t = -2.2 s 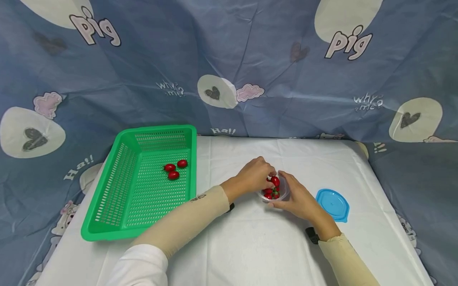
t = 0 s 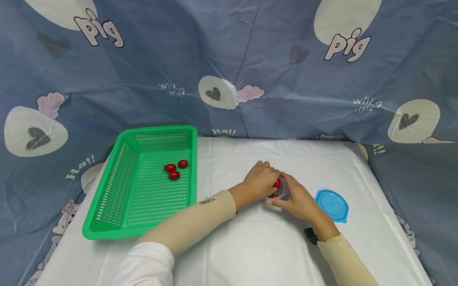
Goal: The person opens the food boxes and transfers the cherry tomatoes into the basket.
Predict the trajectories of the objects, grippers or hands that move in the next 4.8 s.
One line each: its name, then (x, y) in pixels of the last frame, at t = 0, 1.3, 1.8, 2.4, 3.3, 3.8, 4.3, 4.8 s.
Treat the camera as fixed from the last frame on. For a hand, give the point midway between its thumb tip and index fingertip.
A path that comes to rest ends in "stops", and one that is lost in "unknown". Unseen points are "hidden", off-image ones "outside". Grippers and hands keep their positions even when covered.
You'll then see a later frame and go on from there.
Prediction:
red cherry tomato: (277, 184) (236, 152) (177, 140) (158, 159) (161, 168) stops
left hand: (272, 183) (232, 155) (175, 142) (155, 160) (158, 170) (157, 171) (156, 170) (155, 154)

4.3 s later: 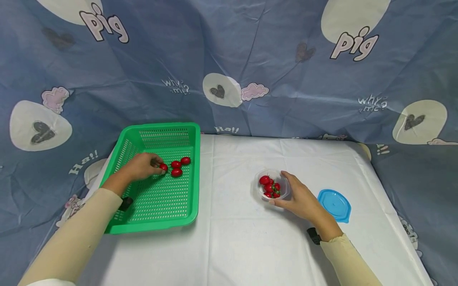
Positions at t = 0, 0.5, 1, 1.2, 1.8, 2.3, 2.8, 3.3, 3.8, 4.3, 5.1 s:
left hand: (159, 167) (158, 151) (187, 140) (205, 143) (259, 166) (269, 178) (265, 181) stops

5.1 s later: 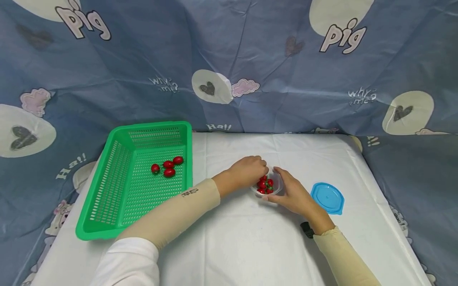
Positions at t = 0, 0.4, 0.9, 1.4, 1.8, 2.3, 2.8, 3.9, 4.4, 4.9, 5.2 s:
red cherry tomato: hidden (262, 176) (257, 169) (238, 151) (202, 141) (169, 147) (162, 166) (160, 178) stops
left hand: (256, 176) (258, 176) (252, 171) (233, 153) (198, 142) (166, 149) (158, 168) (156, 179) (158, 169) (175, 143) (205, 141)

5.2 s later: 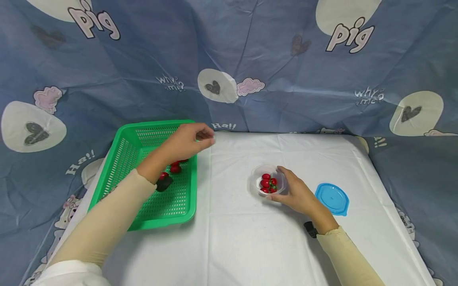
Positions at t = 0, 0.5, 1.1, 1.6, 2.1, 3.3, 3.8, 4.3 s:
left hand: (210, 140) (264, 162) (277, 172) (271, 179) (262, 189) (269, 179) (268, 180) (261, 188)

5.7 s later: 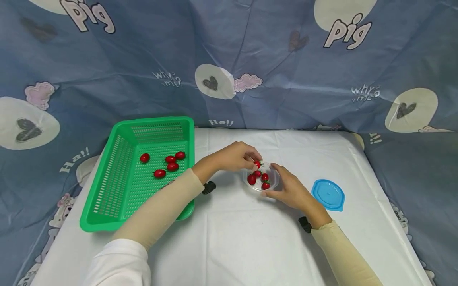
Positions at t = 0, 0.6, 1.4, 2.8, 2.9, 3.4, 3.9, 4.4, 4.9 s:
small cherry tomato with green stem: (257, 164) (238, 152) (185, 142) (159, 164) (159, 165) (160, 166) stops
left hand: (253, 165) (235, 154) (183, 142) (156, 163) (156, 164) (158, 162) (166, 138) (213, 138) (252, 163)

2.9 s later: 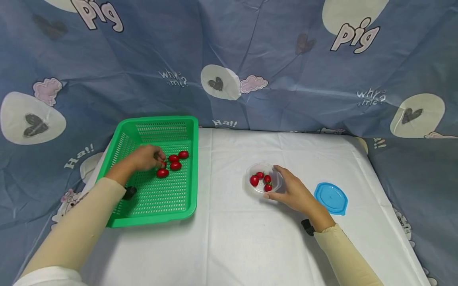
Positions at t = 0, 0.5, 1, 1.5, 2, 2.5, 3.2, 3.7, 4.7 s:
small red cherry tomato: (268, 188) (268, 188) (268, 188) (268, 188) (268, 188) (268, 188) (264, 189) (265, 187) (266, 175)
left hand: (160, 163) (162, 161) (171, 137) (218, 138) (256, 164) (267, 177) (262, 186) (259, 187) (261, 177)

